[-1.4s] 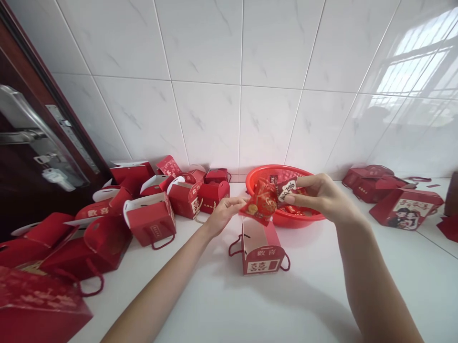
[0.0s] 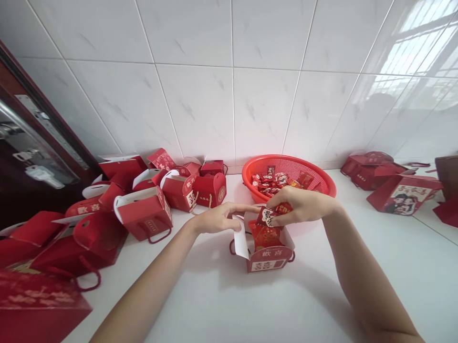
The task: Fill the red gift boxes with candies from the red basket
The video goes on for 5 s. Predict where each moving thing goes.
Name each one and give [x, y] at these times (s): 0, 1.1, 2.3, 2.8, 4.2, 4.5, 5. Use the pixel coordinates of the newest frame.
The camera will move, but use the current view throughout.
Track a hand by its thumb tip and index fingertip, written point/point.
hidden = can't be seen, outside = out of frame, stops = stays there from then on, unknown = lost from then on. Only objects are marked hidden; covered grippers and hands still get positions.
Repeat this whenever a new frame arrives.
red gift box with rope handles and cream label: [267, 248] [269, 249] [273, 254] [273, 262] [275, 256] [275, 256] [268, 254]
handful of red and white wrapped candies: [272, 214] [276, 217] hidden hidden [277, 258] [277, 258] hidden
left hand: [238, 230]/[265, 215] [242, 234]/[268, 218] [242, 240]/[270, 215] [247, 253]/[272, 213] [249, 250]/[269, 212] [254, 249]/[278, 220] [266, 232]/[262, 207]
right hand: [270, 222]/[284, 223] [271, 229]/[263, 230] unknown

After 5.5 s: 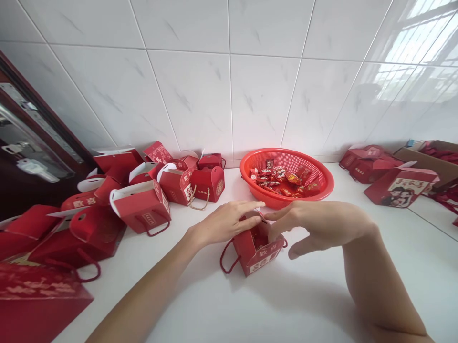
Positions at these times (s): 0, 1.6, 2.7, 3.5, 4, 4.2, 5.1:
left hand: [262, 218]/[267, 207] [259, 218]/[262, 226] [259, 219]/[258, 230] [257, 206]/[261, 200] [256, 223]/[271, 219] [256, 224]/[268, 219] [261, 235]/[263, 229]

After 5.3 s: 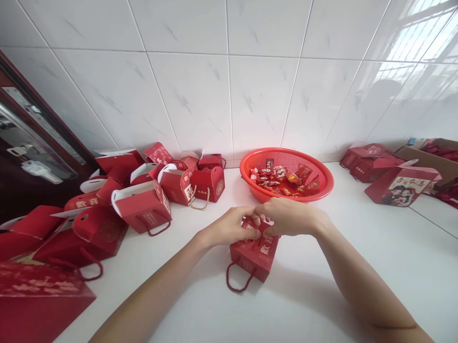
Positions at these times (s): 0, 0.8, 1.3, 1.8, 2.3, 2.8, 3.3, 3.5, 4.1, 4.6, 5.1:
red gift box with rope handles and cream label: [254, 250] [255, 250] [255, 250] [255, 251] [239, 248] [235, 247] [237, 245] [238, 244] [237, 243] [237, 242] [248, 230]
left hand: [259, 235]/[262, 228] [262, 231]/[263, 229] [264, 233]/[261, 230] [263, 236]/[261, 223] [246, 235]/[246, 216] [241, 235]/[244, 216] [245, 232]/[247, 217] [246, 229]/[244, 223] [244, 227]/[244, 220] [242, 210]/[238, 207] [234, 233]/[233, 194]
right hand: [269, 232]/[260, 230] [268, 233]/[260, 229] [267, 234]/[262, 227] [266, 233]/[262, 222] [260, 221]/[248, 221] [258, 228]/[249, 234] [244, 206]/[252, 208] [244, 228]/[244, 225] [255, 237]/[254, 244] [253, 238]/[255, 246] [255, 228]/[263, 232]

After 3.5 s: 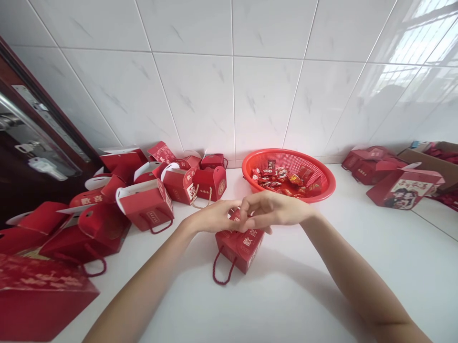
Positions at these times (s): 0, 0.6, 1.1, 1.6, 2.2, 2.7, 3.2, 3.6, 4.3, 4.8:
red gift box with rope handles and cream label: [240, 243] [239, 242] [239, 241] [250, 230] [252, 223] [254, 220] [250, 228] [260, 220] [258, 225] [259, 226]
left hand: [248, 229]/[246, 222] [246, 227]/[246, 220] [244, 210]/[240, 207] [236, 233]/[235, 194] [238, 194]/[244, 184] [244, 201]/[250, 174] [250, 212]/[254, 172] [267, 227]/[253, 174] [258, 240]/[260, 204] [259, 224]/[261, 212]
right hand: [246, 227]/[246, 225] [257, 237]/[256, 243] [255, 238]/[257, 245] [257, 227]/[265, 231] [253, 208]/[254, 210] [252, 198]/[247, 191] [249, 202]/[243, 192] [258, 181]/[262, 177] [258, 183]/[259, 180] [249, 195]/[248, 192]

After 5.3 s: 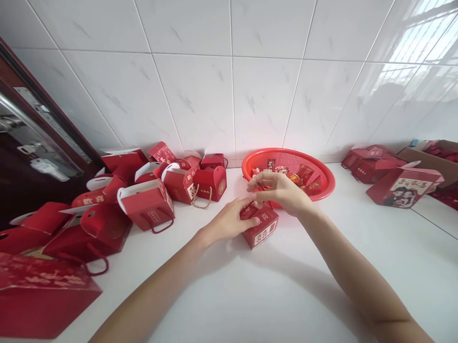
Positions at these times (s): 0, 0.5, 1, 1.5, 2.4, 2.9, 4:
red gift box with rope handles and cream label: [258, 224] [258, 226] [262, 220] [263, 222] [266, 225] [265, 225] [280, 220]
left hand: [261, 219]/[260, 211] [266, 220]/[257, 215] [272, 221]/[257, 214] [271, 222]/[266, 205] [272, 225]/[269, 207] [271, 225]/[268, 208] [234, 196]/[221, 209]
right hand: [253, 197]/[252, 190] [264, 197]/[253, 196] [267, 191]/[257, 184] [268, 196]/[257, 188] [267, 200]/[260, 198] [266, 198]/[259, 197] [292, 189]/[286, 189]

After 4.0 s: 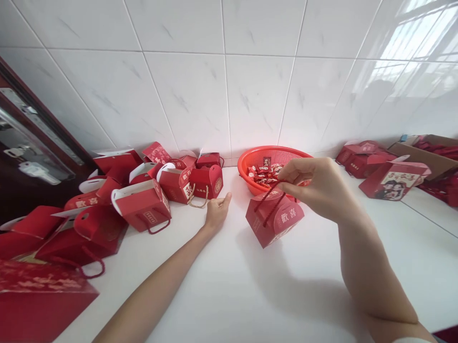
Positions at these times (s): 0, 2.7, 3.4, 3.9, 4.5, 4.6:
red gift box with rope handles and cream label: [274, 216] [360, 184] stops
red floral gift box with gold characters: [41, 299] [41, 299] [41, 299] [118, 285] [247, 241] [249, 237]

